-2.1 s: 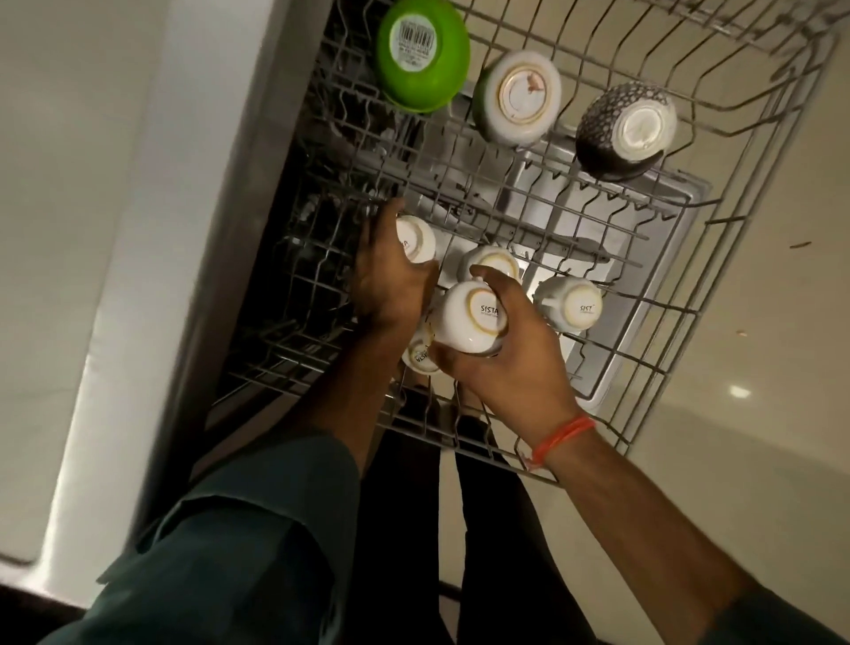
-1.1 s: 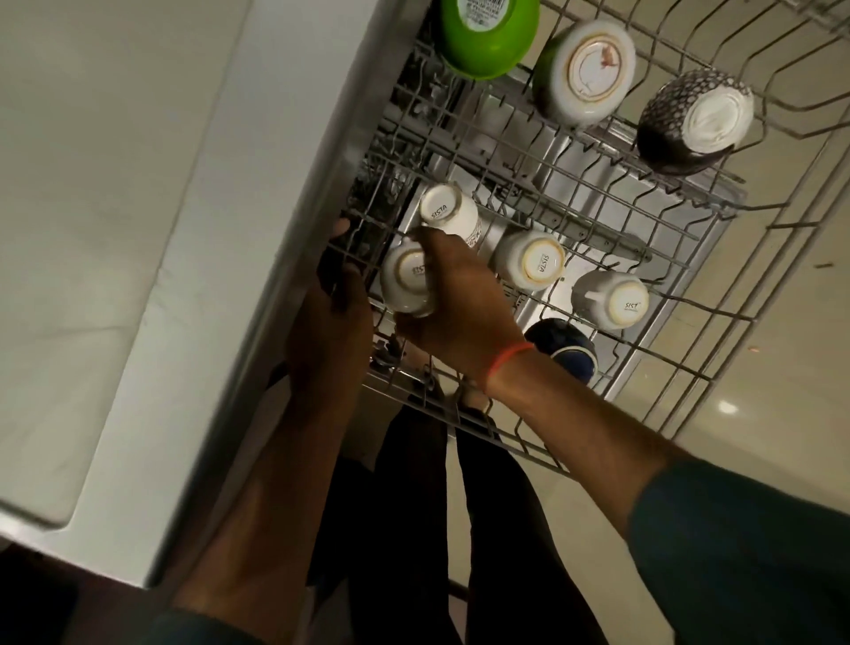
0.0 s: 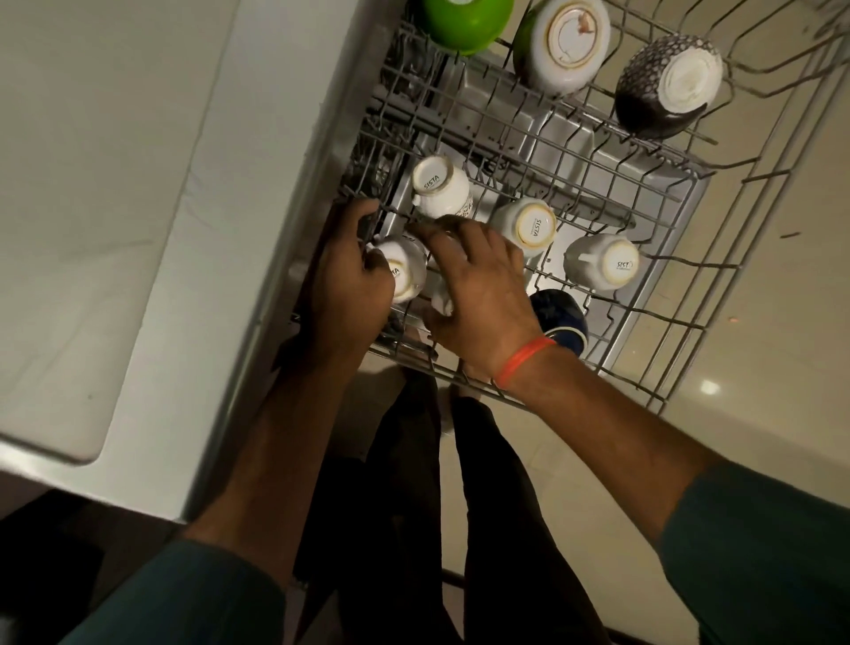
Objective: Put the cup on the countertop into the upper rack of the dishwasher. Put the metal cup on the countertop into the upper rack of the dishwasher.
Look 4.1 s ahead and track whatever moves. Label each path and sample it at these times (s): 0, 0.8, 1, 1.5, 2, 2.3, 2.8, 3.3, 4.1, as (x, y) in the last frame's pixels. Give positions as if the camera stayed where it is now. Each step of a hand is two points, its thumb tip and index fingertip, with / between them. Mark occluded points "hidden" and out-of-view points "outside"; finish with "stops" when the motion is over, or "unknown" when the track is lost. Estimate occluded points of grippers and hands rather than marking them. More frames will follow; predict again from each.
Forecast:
left hand: (370, 257)/(373, 197) (538, 380)/(556, 263) (597, 493)/(669, 279) unknown
right hand: (423, 313)/(424, 225) (586, 365)/(647, 234) (744, 441)/outside unknown

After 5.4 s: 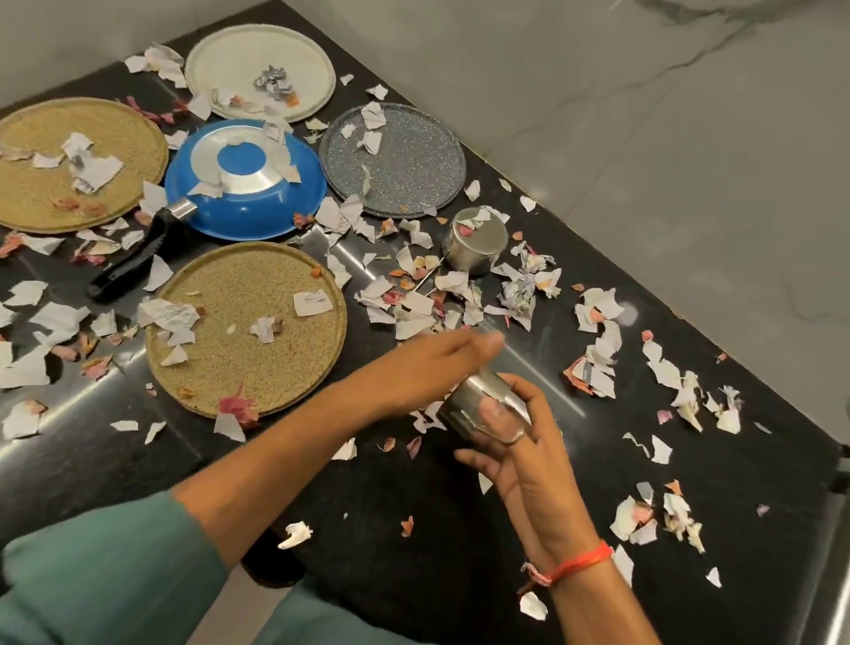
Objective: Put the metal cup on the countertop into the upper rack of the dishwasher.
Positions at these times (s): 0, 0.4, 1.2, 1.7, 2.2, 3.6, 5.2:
small metal cup with wire handle: (483, 407) (518, 413) (537, 425) (604, 487) outside outside outside
larger metal cup with wire handle: (475, 241) (486, 239) (470, 209) (481, 361) (614, 593) outside outside
left hand: (503, 334)/(505, 347) (508, 254)/(483, 176) (489, 195)/(454, 184) (509, 359)/(511, 306) outside/(690, 525) outside outside
right hand: (483, 406)/(489, 378) (537, 410)/(532, 385) (548, 429)/(563, 394) (641, 504)/(630, 482) outside/(698, 610) outside outside

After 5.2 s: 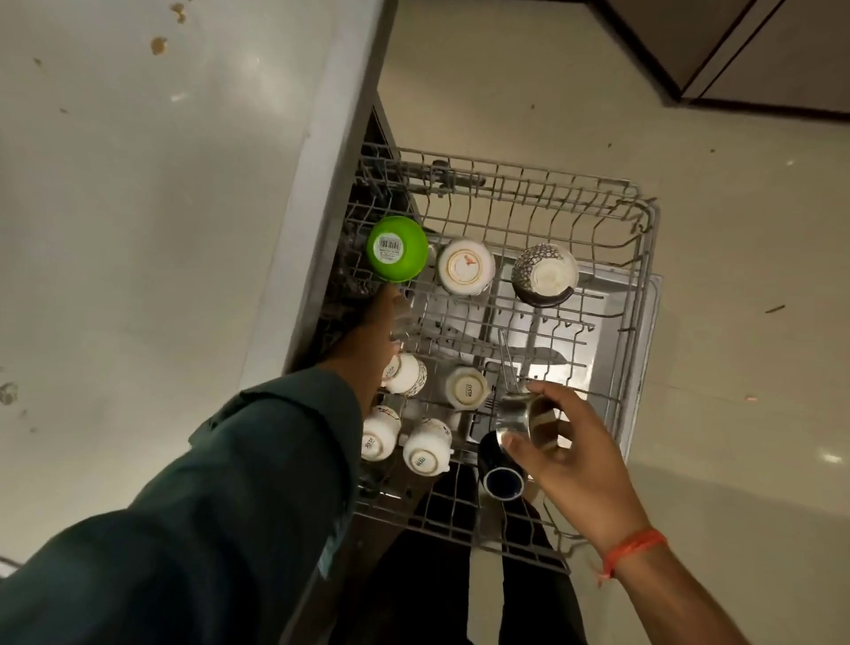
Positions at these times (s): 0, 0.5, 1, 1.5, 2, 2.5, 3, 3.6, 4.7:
small metal cup with wire handle: (523, 419) (534, 395) (537, 373) (525, 350) (524, 353) (529, 343) stops
larger metal cup with wire handle: (398, 317) (392, 313) (387, 310) (383, 309) (388, 305) (386, 305) (380, 311) stops
upper dishwasher rack: (478, 339) (478, 339) (478, 339) (478, 339) (478, 339) (478, 339) (478, 339) (462, 328) (456, 340)
right hand: (502, 440)/(523, 387) (516, 416)/(533, 364) (523, 399)/(521, 343) (526, 357)/(507, 335) (543, 375)/(512, 342) (544, 386)/(541, 348) (589, 364)/(644, 327) (614, 371)/(618, 345) (607, 375)/(613, 347)

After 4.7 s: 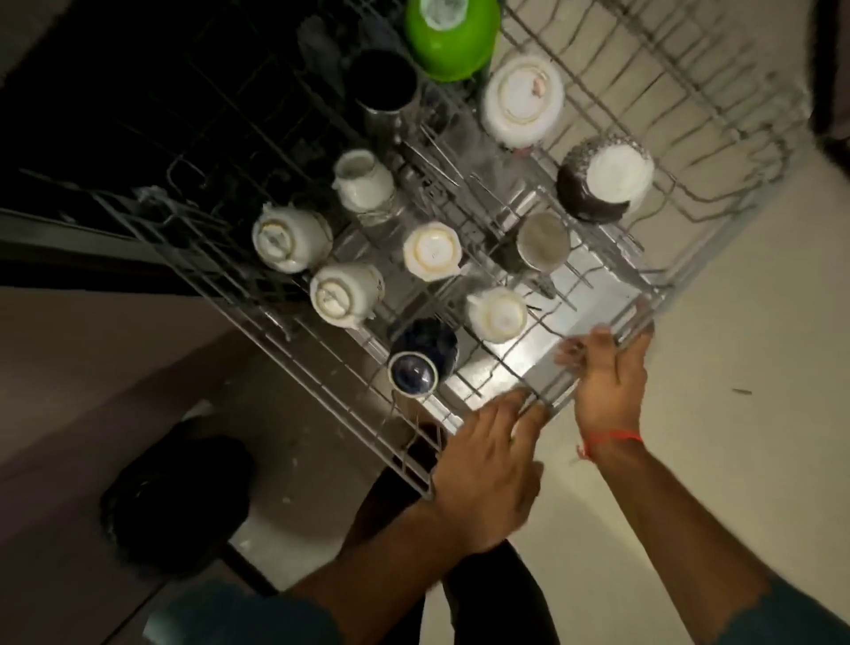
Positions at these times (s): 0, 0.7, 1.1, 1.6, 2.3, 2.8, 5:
upper dishwasher rack: (458, 186) (454, 192) (447, 187) (448, 193) (460, 181) (448, 192) (335, 80)
left hand: (533, 469)/(539, 406) (543, 429)/(534, 373) (534, 424)/(522, 381) (548, 418)/(510, 374) (552, 419)/(509, 381) (549, 418)/(511, 378) (324, 198)/(329, 189)
right hand: (605, 326)/(630, 303) (602, 329)/(637, 298) (583, 348)/(575, 319) (731, 314)/(728, 279) (658, 274)/(663, 266) (688, 281)/(678, 268) unknown

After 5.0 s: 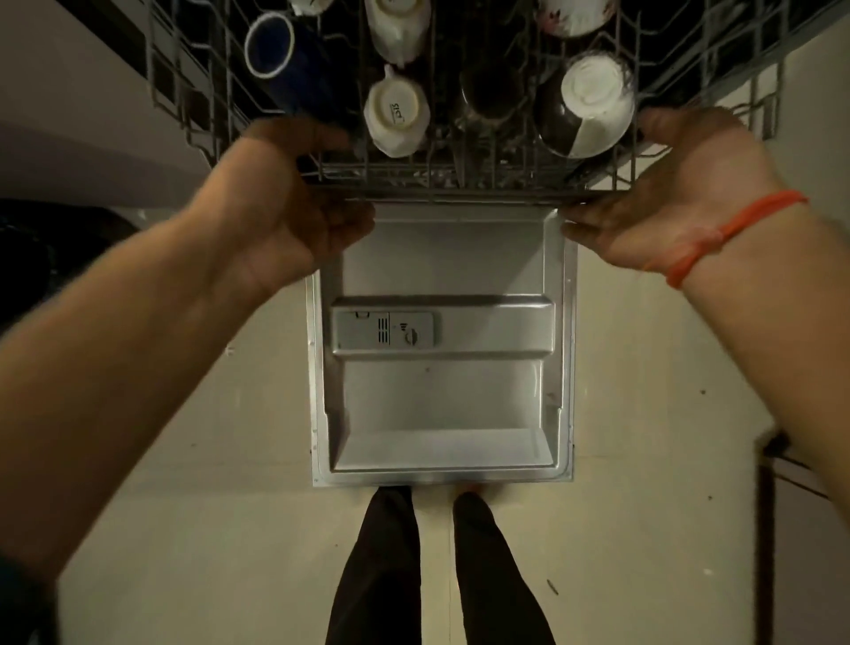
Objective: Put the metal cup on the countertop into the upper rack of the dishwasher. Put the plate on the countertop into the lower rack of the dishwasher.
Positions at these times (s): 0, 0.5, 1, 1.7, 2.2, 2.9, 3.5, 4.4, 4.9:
upper dishwasher rack: (465, 73) outside outside outside stops
lower dishwasher rack: hidden (440, 139) (440, 139) (440, 139) (433, 138) (432, 132) (444, 270) (443, 325) (443, 325)
left hand: (341, 146)/(355, 144) (353, 56)/(372, 57) (355, 36)/(371, 49) (382, 254)/(368, 171) (360, 202)/(373, 133) (374, 228)/(376, 167) (378, 425)/(384, 379) (377, 452)/(370, 408) (404, 560)/(369, 455)

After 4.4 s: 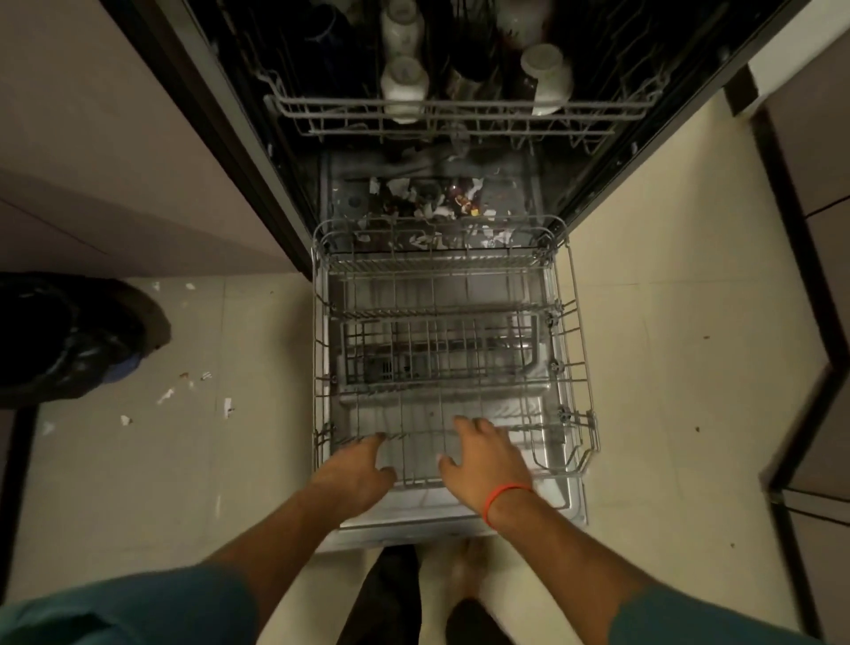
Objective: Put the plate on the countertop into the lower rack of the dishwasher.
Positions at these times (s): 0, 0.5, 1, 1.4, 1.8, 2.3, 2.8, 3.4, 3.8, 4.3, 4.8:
left hand: (396, 467)/(386, 429) (454, 475)/(409, 407) unknown
right hand: (439, 451)/(452, 413) (472, 408)/(502, 351) unknown

